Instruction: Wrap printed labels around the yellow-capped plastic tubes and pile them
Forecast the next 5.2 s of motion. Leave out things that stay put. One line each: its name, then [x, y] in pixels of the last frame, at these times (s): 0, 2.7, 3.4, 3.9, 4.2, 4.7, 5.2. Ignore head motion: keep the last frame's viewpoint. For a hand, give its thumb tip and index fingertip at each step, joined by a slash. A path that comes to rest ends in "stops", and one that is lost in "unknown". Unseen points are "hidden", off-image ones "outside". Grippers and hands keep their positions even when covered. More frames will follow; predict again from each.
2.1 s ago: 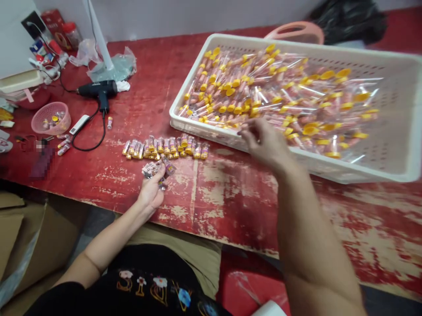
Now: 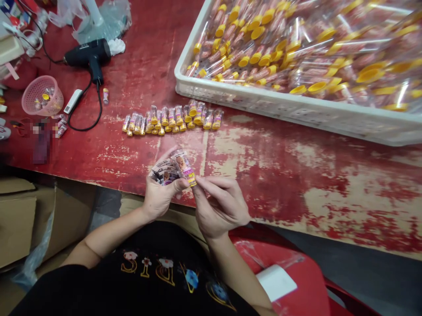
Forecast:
stack of printed labels: [165, 169] [155, 157] [165, 163] [171, 165] [172, 168] [173, 167] [166, 167]
yellow-capped plastic tube: hidden [291, 86] [202, 178] [197, 173] [198, 173] [196, 172] [209, 112]
left hand: [192, 180]/[176, 150] [164, 148]/[158, 147] [185, 156]/[175, 155] [198, 172]/[184, 158] [201, 175]/[188, 165] [199, 172]/[186, 166] [175, 159]/[172, 154]
right hand: [194, 183]/[199, 176] [257, 112]/[260, 103] [207, 191]/[215, 178] [204, 186]/[211, 174] [204, 185]/[211, 178] [203, 185]/[207, 178] [213, 120]/[214, 115]

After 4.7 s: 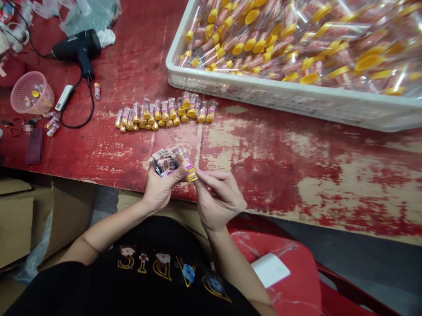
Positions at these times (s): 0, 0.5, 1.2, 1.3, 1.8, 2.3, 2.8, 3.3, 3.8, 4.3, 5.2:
stack of printed labels: [164, 162] [159, 162] [167, 158] [167, 152] [166, 146] [172, 157] [168, 158] [169, 159] [173, 165] [171, 163] [160, 150]
yellow-capped plastic tube: [187, 166] [201, 105] hidden hidden hidden hidden hidden hidden hidden hidden hidden
yellow-capped plastic tube: hidden hidden hidden hidden [301, 52] [217, 169] [214, 172] [197, 169] [199, 167] [195, 165] [178, 147]
left hand: [189, 167]/[178, 160] [168, 154]/[165, 149] [184, 151]/[176, 149] [191, 150]/[179, 146] [179, 138]/[170, 133] [184, 148]/[180, 142] [188, 154]/[179, 146] [198, 165]/[186, 156] [206, 183]/[190, 164] [202, 179]/[187, 162] [184, 154]/[174, 146]
right hand: [195, 179]/[198, 172] [206, 113]/[207, 107] [192, 160]/[190, 161] [194, 155]/[191, 162] [288, 56]/[288, 66] [217, 178]/[230, 167] [213, 182]/[223, 169] [207, 188]/[214, 170] [206, 180]/[212, 171] [203, 175]/[206, 168] [188, 154]/[189, 147]

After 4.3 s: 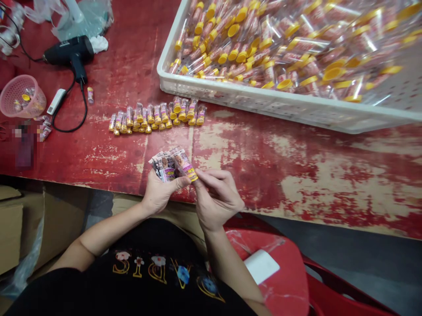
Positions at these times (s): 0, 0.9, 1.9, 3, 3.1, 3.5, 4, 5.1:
stack of printed labels: [164, 166] [153, 153] [147, 154] [154, 161] [154, 161] [159, 163] [161, 167] [161, 168]
yellow-capped plastic tube: [187, 167] [171, 150] hidden hidden hidden hidden hidden hidden
yellow-capped plastic tube: hidden hidden [301, 49] [196, 155] [210, 159] [216, 165] [210, 175] [183, 165]
left hand: [193, 180]/[179, 165] [176, 157]/[167, 149] [165, 148]/[158, 147] [168, 150]/[162, 158] [168, 150]/[161, 157] [173, 153]/[168, 158] [177, 157]/[172, 163] [187, 173]/[176, 171]
right hand: [194, 177]/[197, 170] [180, 157]/[181, 150] [274, 70]/[287, 69] [194, 157]/[187, 157] [211, 162]/[200, 155] [213, 170]/[216, 157] [204, 182]/[226, 175] [191, 177]/[194, 169]

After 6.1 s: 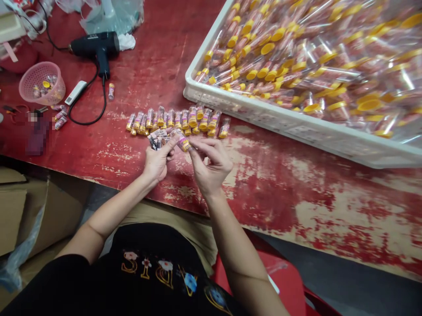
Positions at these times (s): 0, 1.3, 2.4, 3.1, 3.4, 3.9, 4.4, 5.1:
stack of printed labels: [160, 139] [177, 156] [188, 147] [173, 164] [171, 164] [175, 167] [185, 177] [180, 176]
yellow-capped plastic tube: hidden hidden [256, 175] [214, 192] [222, 183] [200, 176] [203, 177] [198, 175]
left hand: [183, 136]/[173, 133] [192, 147]/[182, 146] [205, 146]/[189, 157] [196, 156]/[179, 167] [191, 155]/[177, 166] [203, 165]/[188, 171] [214, 183]/[193, 184] [205, 180]/[190, 180]
right hand: [191, 148]/[189, 142] [199, 153]/[195, 151] [257, 157]/[239, 157] [220, 170]/[209, 172] [226, 184]/[227, 172] [212, 197]/[217, 177] [211, 188]/[215, 181] [205, 185]/[209, 182]

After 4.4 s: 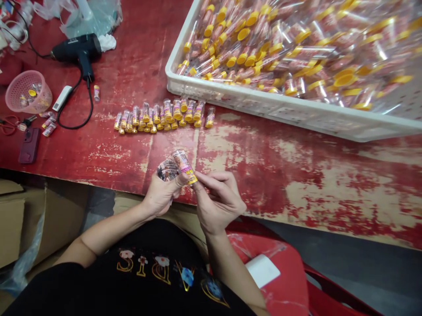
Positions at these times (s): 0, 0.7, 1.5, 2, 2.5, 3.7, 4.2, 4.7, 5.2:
stack of printed labels: [167, 170] [163, 170] [147, 163] [159, 153] [165, 151] [154, 167] [156, 167] [154, 167] [162, 172]
yellow-capped plastic tube: hidden hidden hidden hidden hidden [194, 174] [195, 174] [181, 176] [183, 171]
left hand: [192, 173]/[178, 177] [184, 171]/[175, 173] [152, 148]/[161, 157] [183, 147]/[169, 153] [185, 144]/[176, 146] [169, 155]/[166, 159] [170, 155]/[167, 163] [172, 161]/[168, 169] [179, 167]/[175, 173]
right hand: [194, 179]/[196, 171] [188, 177]/[191, 173] [162, 153]/[163, 155] [253, 96]/[246, 95] [284, 58]/[283, 73] [192, 181]/[197, 165] [198, 182]/[203, 168] [192, 190]/[193, 174] [190, 186]/[192, 168]

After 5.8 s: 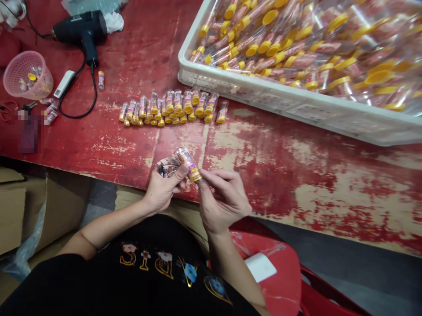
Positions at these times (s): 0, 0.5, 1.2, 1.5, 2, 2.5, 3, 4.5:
stack of printed labels: [168, 168] [156, 158] [159, 150] [173, 142] [164, 144] [179, 161] [176, 163] [182, 183]
yellow-capped plastic tube: [189, 165] [170, 124] hidden hidden hidden hidden hidden hidden
yellow-capped plastic tube: hidden hidden hidden hidden [311, 61] [240, 164] [206, 181] [200, 171]
left hand: [190, 164]/[182, 173] [165, 144]/[168, 147] [175, 144]/[171, 140] [195, 132]/[178, 142] [182, 127]/[171, 140] [198, 147]/[186, 154] [197, 158]/[189, 161] [207, 180]/[194, 180]
right hand: [199, 177]/[203, 169] [179, 130]/[177, 125] [183, 143]/[185, 141] [210, 125]/[207, 138] [285, 83]/[279, 87] [227, 171]/[252, 151] [206, 196]/[218, 180] [208, 181]/[219, 176]

